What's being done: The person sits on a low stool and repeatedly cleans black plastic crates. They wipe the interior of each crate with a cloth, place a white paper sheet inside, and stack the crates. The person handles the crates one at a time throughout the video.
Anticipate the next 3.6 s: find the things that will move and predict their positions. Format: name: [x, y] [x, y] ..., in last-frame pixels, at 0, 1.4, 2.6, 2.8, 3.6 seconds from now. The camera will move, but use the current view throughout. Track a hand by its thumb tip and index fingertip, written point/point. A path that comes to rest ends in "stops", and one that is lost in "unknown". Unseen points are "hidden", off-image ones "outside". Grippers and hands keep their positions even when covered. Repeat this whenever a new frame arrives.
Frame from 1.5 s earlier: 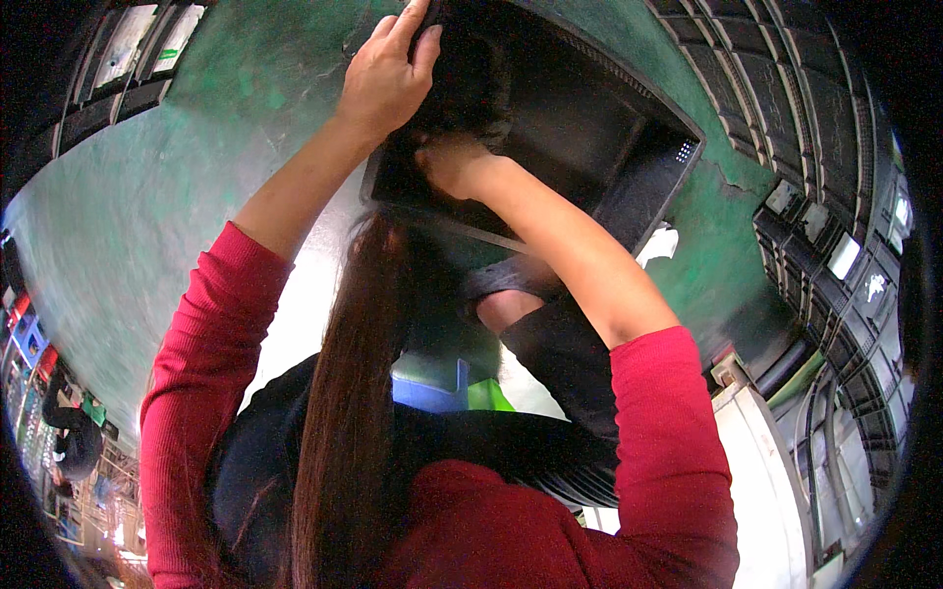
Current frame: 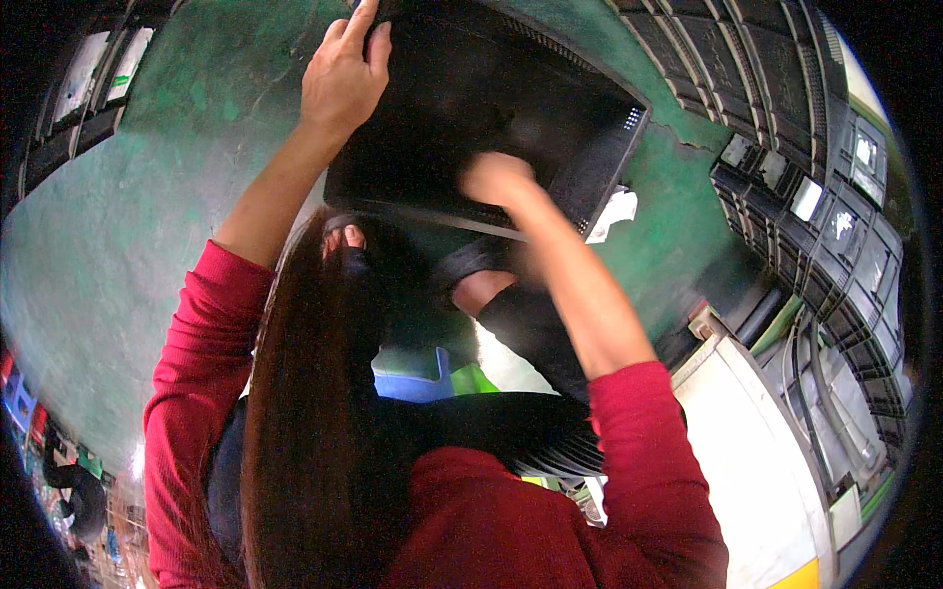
black plastic crate: [486, 110] [515, 129] [491, 109] [488, 112] [487, 120]
dark cleaning cloth: [479, 147] [375, 201] [359, 195] [390, 204] [540, 137]
left hand: [383, 28]/outside [400, 50]/[388, 3] [404, 79]/[386, 28] [400, 83]/[392, 24] [411, 82]/[426, 18]
right hand: [459, 182]/[474, 185] [430, 221]/[415, 198] [360, 222]/[362, 204] [428, 225]/[426, 212] [532, 187]/[535, 183]

